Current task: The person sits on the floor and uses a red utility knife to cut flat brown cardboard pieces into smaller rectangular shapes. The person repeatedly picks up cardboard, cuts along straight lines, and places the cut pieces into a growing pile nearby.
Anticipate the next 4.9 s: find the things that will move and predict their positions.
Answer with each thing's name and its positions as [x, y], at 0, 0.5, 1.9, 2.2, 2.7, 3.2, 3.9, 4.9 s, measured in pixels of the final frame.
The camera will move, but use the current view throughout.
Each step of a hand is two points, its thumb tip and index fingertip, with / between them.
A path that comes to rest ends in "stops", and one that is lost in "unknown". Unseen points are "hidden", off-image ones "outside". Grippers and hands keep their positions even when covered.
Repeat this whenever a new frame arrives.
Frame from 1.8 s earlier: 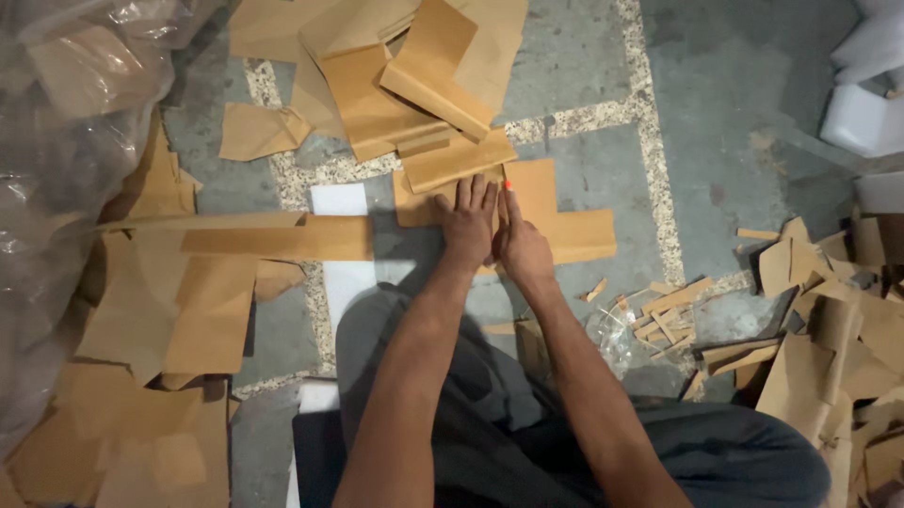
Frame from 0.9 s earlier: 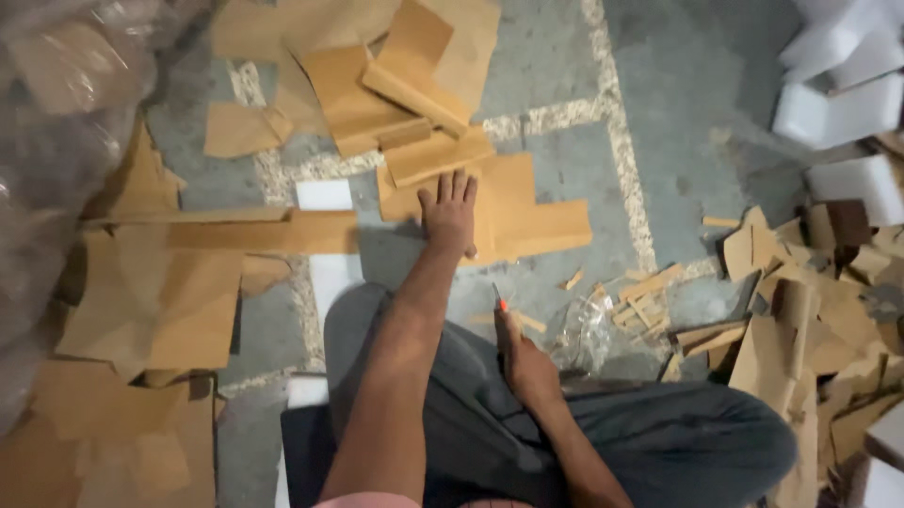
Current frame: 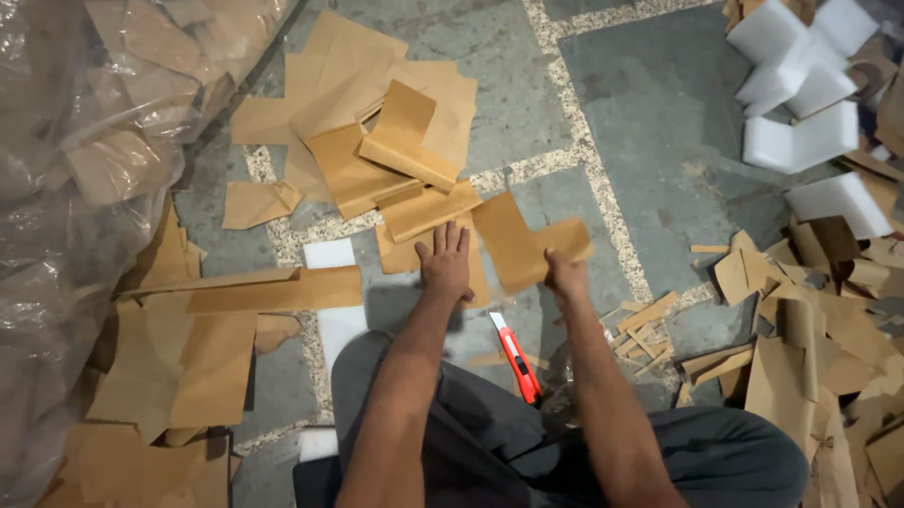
red utility knife: [517, 360] [517, 360] [517, 360] [517, 360] [517, 360] [535, 362] [585, 334] [531, 305]
L-shaped brown cardboard piece: [523, 251] [550, 267] [463, 285] [481, 296] [359, 182] [352, 230] [347, 237] [355, 208]
notched brown cardboard piece: [405, 254] [405, 254] [387, 273] [400, 263] [263, 176] hidden hidden hidden
folded brown cardboard piece with tab: [428, 210] [428, 210] [427, 223] [457, 229] [310, 111] [268, 133] stops
long stepped brown cardboard piece: [257, 291] [257, 291] [257, 291] [257, 291] [257, 291] [285, 292] [470, 248] [470, 276]
left hand: [469, 303]/[463, 229] [467, 301]/[462, 230] [443, 278]/[437, 264] [416, 269]/[440, 281] [382, 276]/[409, 283] [239, 311]/[237, 303] [421, 239]/[425, 239] [475, 316]/[467, 269]
right hand: [548, 250]/[550, 249] [586, 269]/[581, 269] [489, 287]/[493, 274] [510, 299]/[518, 275] [399, 185]/[404, 172] [505, 349]/[523, 315] [571, 343]/[584, 333] [520, 313]/[525, 302]

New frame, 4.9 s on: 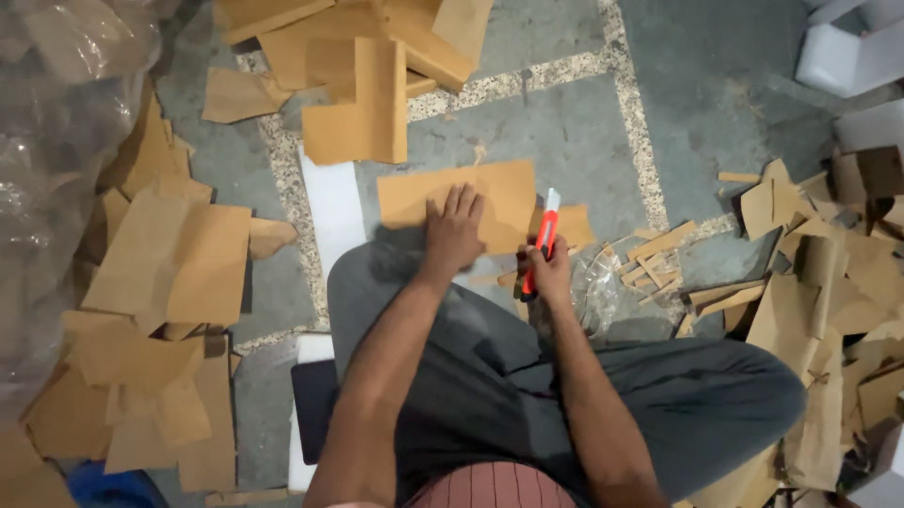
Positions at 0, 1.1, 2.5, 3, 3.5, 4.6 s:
red utility knife: [542, 243] [515, 246] [500, 265] [501, 272] [513, 283] [481, 199]
left hand: [484, 245]/[481, 196] [476, 229]/[476, 186] [475, 237]/[472, 193] [472, 246]/[469, 187] [474, 252]/[470, 183] [468, 223]/[461, 182]
right hand: [530, 248]/[538, 238] [515, 226]/[512, 228] [496, 243]/[497, 248] [494, 255]/[492, 257] [505, 264]/[503, 268] [476, 223]/[481, 186]

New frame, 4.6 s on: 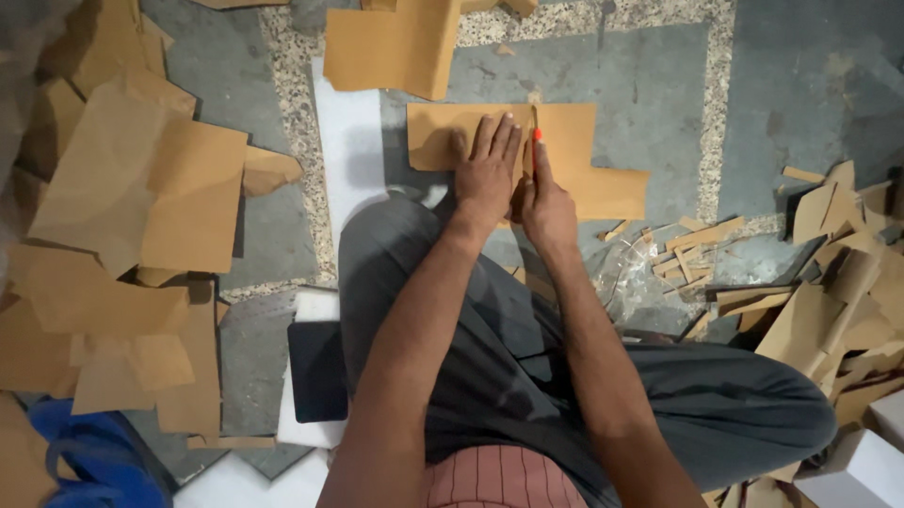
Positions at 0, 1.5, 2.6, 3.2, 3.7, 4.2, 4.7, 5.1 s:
red utility knife: [538, 150] [533, 146] [533, 182] [532, 220] [535, 260] [554, 279] [577, 320] [577, 320]
long stepped brown cardboard piece: [525, 155] [525, 155] [525, 155] [525, 155] [525, 155] [525, 155] [553, 170] [532, 192]
left hand: [515, 173]/[517, 123] [512, 175]/[512, 126] [505, 208]/[516, 125] [505, 210]/[517, 127] [507, 208]/[517, 123] [522, 213]/[531, 137] [521, 221]/[532, 206] [530, 250]/[558, 232]
right hand: [529, 179]/[543, 135] [527, 178]/[542, 135] [532, 219]/[543, 172] [530, 255]/[540, 208] [529, 290]/[542, 243] [567, 257]/[581, 233] [590, 204]/[587, 198] [644, 221]/[644, 211]

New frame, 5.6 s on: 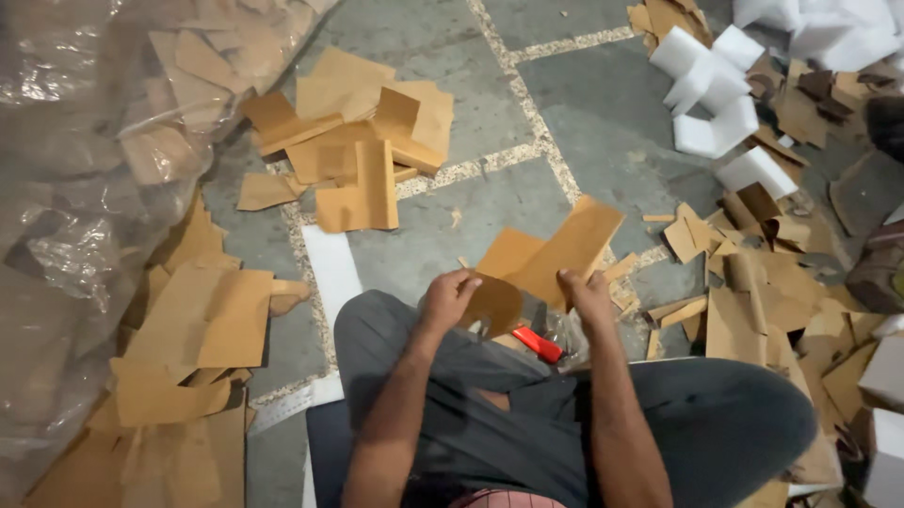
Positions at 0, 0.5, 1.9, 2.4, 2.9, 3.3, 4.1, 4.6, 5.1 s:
L-shaped brown cardboard piece: [364, 195] [364, 195] [364, 195] [364, 195] [339, 206] [262, 251] [258, 277] stops
long stepped brown cardboard piece: [492, 301] [502, 315] [495, 296] [452, 300] [428, 174] [360, 208] [362, 236] stops
L-shaped brown cardboard piece: [557, 258] [565, 249] [527, 272] [468, 283] [441, 178] [372, 214] [369, 247] stops
L-shaped cardboard with folded edge: [401, 134] [401, 134] [401, 134] [401, 134] [378, 123] [330, 153] [341, 177] stops
wide creased brown cardboard piece: [322, 158] [322, 158] [322, 158] [322, 158] [322, 158] [260, 174] [241, 211] stops
stack of flat tan cardboard sheets: [364, 90] [364, 90] [364, 90] [364, 90] [364, 90] [364, 90] [370, 109] [444, 205] [422, 243]
left hand: [481, 279]/[476, 273] [484, 286]/[479, 285] [483, 277]/[493, 269] [445, 284]/[436, 269] [418, 155]/[419, 152] [352, 183]/[339, 181] [347, 123]/[328, 77] [450, 200]/[454, 198] [428, 297]/[420, 271]
right hand: [566, 272]/[562, 278] [573, 256]/[576, 262] [533, 275]/[555, 244] [474, 300]/[480, 270] [478, 310]/[481, 286] [483, 301]/[482, 279] [487, 306]/[490, 265] [486, 281]/[487, 269] [480, 291]/[488, 272]

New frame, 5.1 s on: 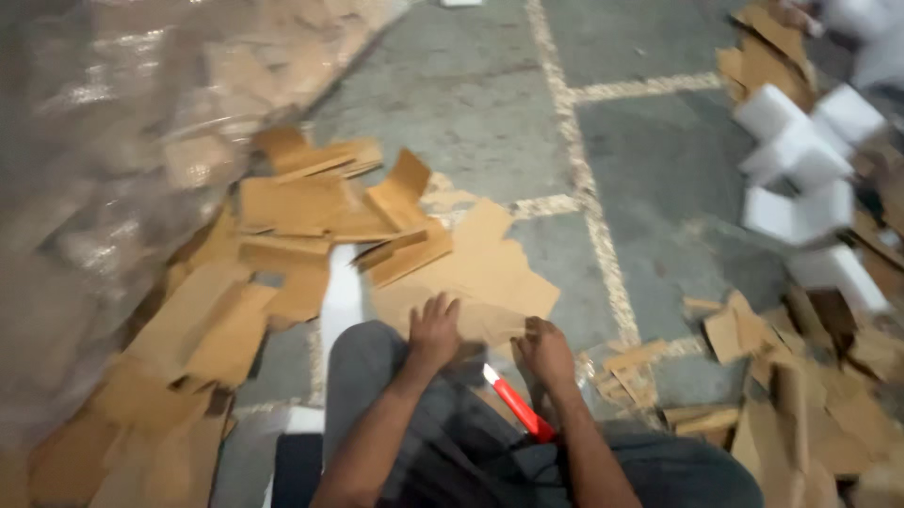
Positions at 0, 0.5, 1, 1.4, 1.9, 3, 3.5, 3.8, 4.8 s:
L-shaped tan and orange cardboard sheet: [480, 313] [502, 305] [528, 291] [543, 339] [508, 345] [492, 340] [494, 342] [493, 342] [517, 355]
left hand: [465, 331]/[462, 302] [450, 326]/[446, 306] [456, 338]/[445, 308] [462, 326]/[457, 303] [477, 363]/[482, 352] [468, 356]/[499, 352] [460, 353]/[505, 355] [485, 360]/[500, 363] [507, 371]/[515, 372]
right hand: [519, 339]/[532, 320] [512, 328]/[526, 315] [580, 294]/[581, 297] [634, 347]/[628, 340] [600, 353]/[608, 334] [516, 392]/[514, 357] [493, 413]/[509, 360] [496, 414]/[508, 361] [539, 365]/[533, 367]

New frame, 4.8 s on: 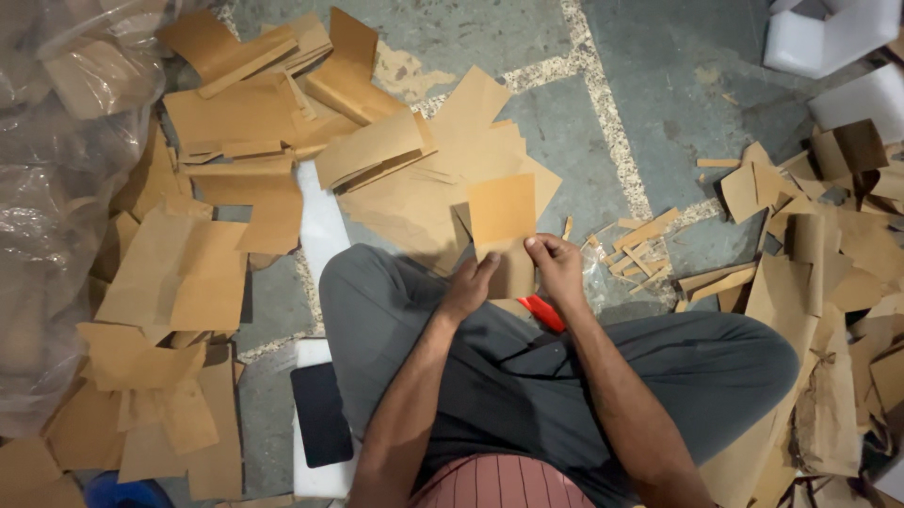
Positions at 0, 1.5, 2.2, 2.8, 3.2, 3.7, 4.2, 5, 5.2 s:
L-shaped tan and orange cardboard sheet: [504, 236] [490, 224] [488, 207] [506, 236] [519, 237] [522, 251] [522, 232] [492, 252] [493, 251]
left hand: [495, 254]/[505, 254] [481, 245]/[490, 244] [479, 234]/[492, 237] [494, 255]/[496, 242] [502, 254]/[505, 258] [504, 248]/[507, 240] [488, 254]/[505, 259] [471, 246]/[493, 235] [464, 246]/[492, 238]
right hand: [529, 242]/[523, 245] [521, 254]/[523, 272] [527, 256]/[530, 275] [538, 251]/[539, 267] [547, 245]/[547, 261] [530, 262]/[524, 259] [526, 244]/[525, 261] [509, 277]/[510, 228] [490, 293]/[504, 232]

